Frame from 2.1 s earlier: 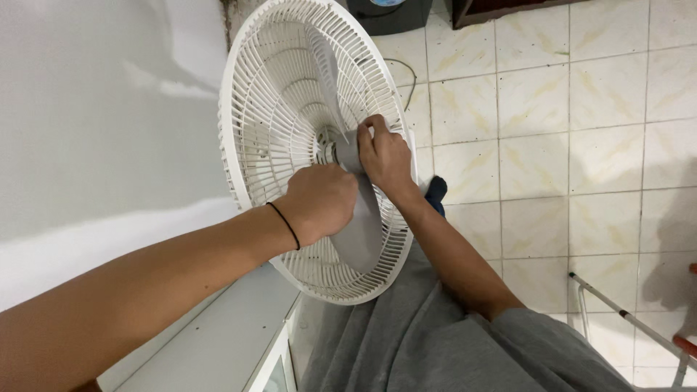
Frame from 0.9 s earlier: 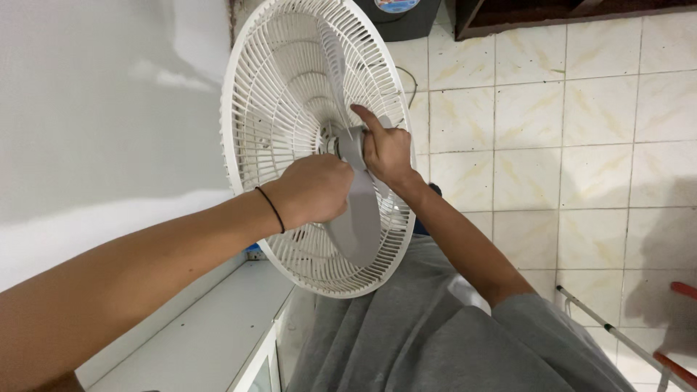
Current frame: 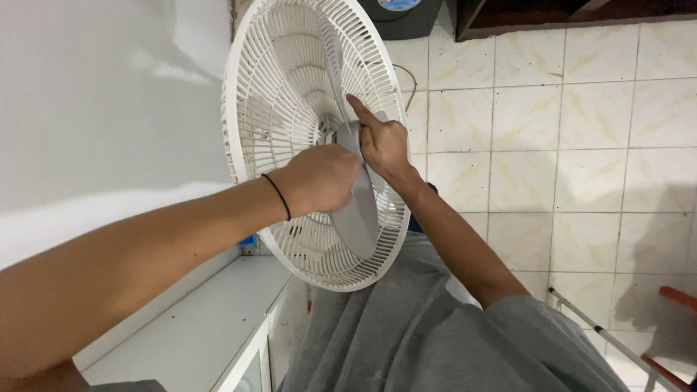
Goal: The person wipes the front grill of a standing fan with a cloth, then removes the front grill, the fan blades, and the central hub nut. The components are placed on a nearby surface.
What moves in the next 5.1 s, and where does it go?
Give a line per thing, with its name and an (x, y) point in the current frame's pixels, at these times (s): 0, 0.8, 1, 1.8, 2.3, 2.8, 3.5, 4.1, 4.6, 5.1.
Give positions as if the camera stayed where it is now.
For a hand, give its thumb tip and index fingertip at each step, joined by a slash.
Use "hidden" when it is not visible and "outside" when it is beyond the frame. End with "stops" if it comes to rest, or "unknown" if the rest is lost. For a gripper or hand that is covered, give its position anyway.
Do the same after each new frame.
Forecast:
left hand: (338, 195)/(330, 190) (337, 191)/(333, 185) (348, 191)/(345, 188) (345, 191)/(342, 190) (342, 187)/(341, 185) (343, 185)/(339, 183) (338, 181)/(335, 182) (336, 177)/(332, 180) stops
right hand: (370, 128)/(354, 97) (368, 126)/(357, 94) (365, 115)/(354, 101) (369, 120)/(361, 100) (372, 126)/(363, 102) (373, 142)/(370, 117) (367, 152)/(363, 128) (374, 138)/(372, 131) (377, 125)/(378, 136) (373, 140)/(370, 132)

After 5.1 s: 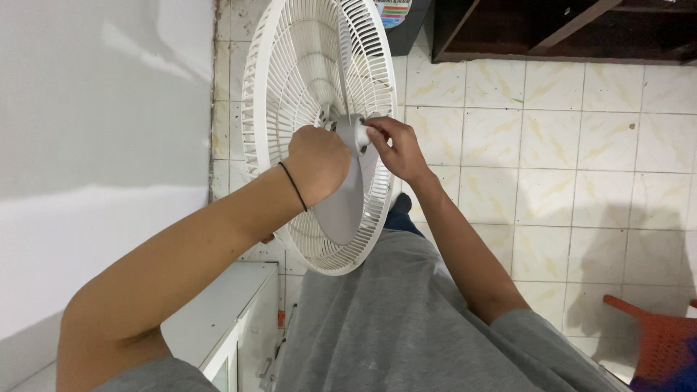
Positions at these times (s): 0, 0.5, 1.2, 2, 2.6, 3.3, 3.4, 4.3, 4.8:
white hub nut: (363, 134) (364, 135) (365, 135) (378, 138) (385, 133) (432, 143) (460, 135) outside outside
gray three-blade fan propeller: (348, 133) (349, 135) (351, 137) (359, 142) (368, 148) (357, 143) stops
left hand: (329, 166)/(327, 166) (320, 190)/(320, 185) (323, 207)/(316, 205) (333, 211)/(328, 211) (397, 206)/(394, 182) (447, 167)/(420, 147) (487, 155)/(451, 130) outside outside
right hand: (368, 133)/(365, 126) (368, 139)/(366, 128) (372, 136)/(370, 134) (379, 144)/(378, 128) (402, 127)/(386, 125) (457, 140)/(440, 140) (489, 131)/(469, 129) outside outside

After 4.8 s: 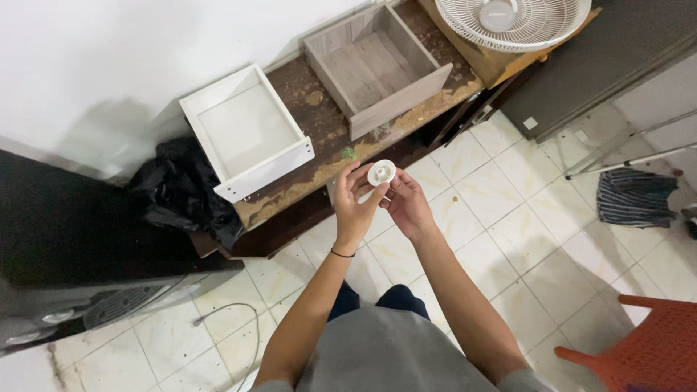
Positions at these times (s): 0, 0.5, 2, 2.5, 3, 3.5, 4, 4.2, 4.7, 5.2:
white hub nut: (381, 173) (381, 89) (369, 75) (371, 80) (371, 80) (371, 80) hidden hidden hidden hidden
left hand: (383, 188)/(360, 164) (384, 91)/(368, 80) (353, 87)/(340, 76) (312, 136)/(296, 132) (286, 271)/(272, 273) outside outside outside outside outside
right hand: (394, 177)/(385, 171) (392, 85)/(387, 82) (367, 66)/(362, 52) (328, 112)/(312, 97) (286, 243)/(266, 241) (280, 388)/outside outside outside outside outside

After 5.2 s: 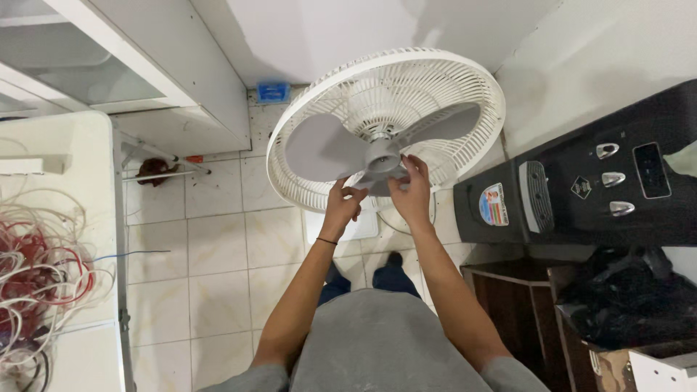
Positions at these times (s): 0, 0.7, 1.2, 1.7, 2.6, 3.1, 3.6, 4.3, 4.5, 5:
left hand: (364, 191)/(354, 176) (373, 172)/(372, 175) (373, 181)/(368, 175) (367, 161)/(343, 143) (338, 170)/(318, 158) (334, 175)/(309, 169) (337, 182)/(317, 183) (361, 193)/(364, 194) (378, 191)/(366, 187) (380, 170)/(369, 168)
right hand: (392, 176)/(403, 153) (388, 166)/(390, 155) (389, 166)/(397, 152) (394, 164)/(395, 142) (457, 148)/(479, 125) (466, 126)/(478, 114) (446, 105)/(458, 98) (383, 101)/(395, 88) (367, 105)/(379, 90) (329, 128)/(327, 108)

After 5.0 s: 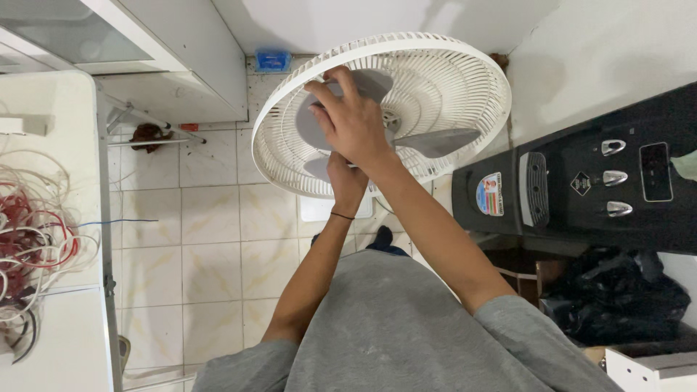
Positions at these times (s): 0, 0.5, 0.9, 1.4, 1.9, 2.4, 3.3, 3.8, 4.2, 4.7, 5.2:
left hand: (368, 155)/(357, 151) (362, 150)/(355, 148) (366, 149)/(361, 152) (367, 152)/(367, 165) (368, 155)/(365, 158) (347, 145)/(344, 137) (361, 162)/(353, 155) (357, 145)/(355, 134) (362, 147)/(351, 133) (361, 146)/(352, 136) (368, 158)/(360, 151)
right hand: (311, 107)/(308, 85) (377, 158)/(375, 155) (382, 157)/(389, 145) (378, 145)/(386, 132) (379, 142)/(385, 126) (379, 142)/(380, 121) (376, 146)/(384, 130) (380, 145)/(387, 122) (382, 143)/(384, 113) (379, 145)/(400, 116) (370, 142)/(389, 136)

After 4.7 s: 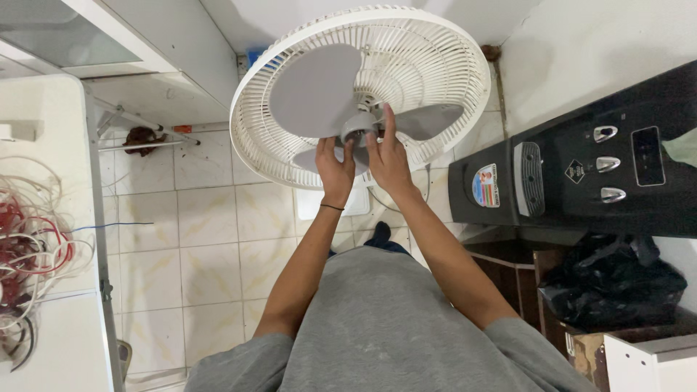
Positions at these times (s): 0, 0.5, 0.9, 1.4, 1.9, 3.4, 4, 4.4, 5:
left hand: (350, 140)/(341, 130) (358, 152)/(351, 145) (365, 170)/(366, 165) (399, 143)/(396, 112) (398, 110)/(392, 87) (306, 153)/(310, 155) (346, 167)/(346, 165) (348, 115)/(350, 107) (363, 119)/(366, 92)
right hand: (368, 138)/(388, 107) (359, 135)/(379, 129) (339, 136)/(374, 115) (338, 142)/(363, 107) (345, 148)/(350, 123) (355, 125)/(375, 126) (338, 142)/(367, 113) (353, 147)/(348, 129) (341, 159)/(342, 127)

